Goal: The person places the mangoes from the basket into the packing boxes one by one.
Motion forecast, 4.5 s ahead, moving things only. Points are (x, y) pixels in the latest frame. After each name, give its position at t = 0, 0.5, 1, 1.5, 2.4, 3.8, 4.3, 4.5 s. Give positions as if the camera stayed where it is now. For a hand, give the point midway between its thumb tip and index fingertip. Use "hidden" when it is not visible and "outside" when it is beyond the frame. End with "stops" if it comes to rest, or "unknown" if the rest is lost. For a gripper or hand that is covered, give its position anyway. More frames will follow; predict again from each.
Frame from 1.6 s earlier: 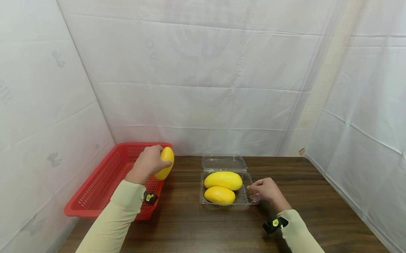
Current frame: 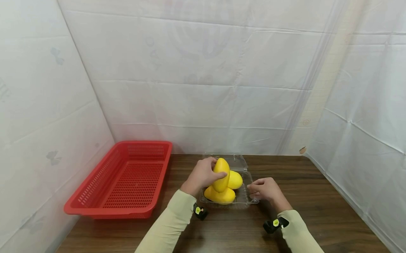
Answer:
yellow mango: (221, 175) (232, 180) (240, 182) (244, 187) (246, 190) stops
left hand: (217, 169) (227, 174) (236, 176) (241, 182) (244, 183) (236, 179) (214, 165) (206, 164)
right hand: (244, 188) (244, 188) (245, 185) (245, 184) (246, 183) (247, 183) (247, 181) (247, 179)

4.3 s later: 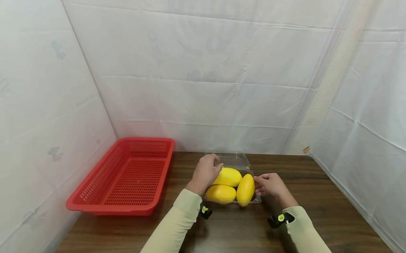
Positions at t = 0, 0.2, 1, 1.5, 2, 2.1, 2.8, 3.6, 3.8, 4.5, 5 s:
left hand: (216, 164) (208, 163) (197, 167) stops
right hand: (249, 180) (250, 178) (246, 170) (246, 169) (244, 169) (244, 169) (244, 169) (244, 170) stops

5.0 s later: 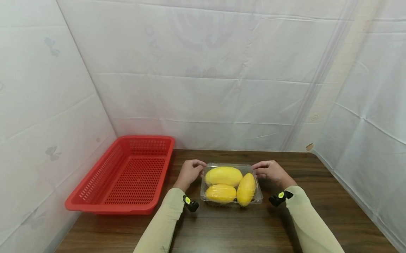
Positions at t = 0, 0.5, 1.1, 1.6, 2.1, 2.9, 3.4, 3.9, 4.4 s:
left hand: (200, 167) (198, 169) (198, 181) (198, 188) stops
right hand: (248, 170) (251, 171) (253, 180) (254, 186) (255, 189) stops

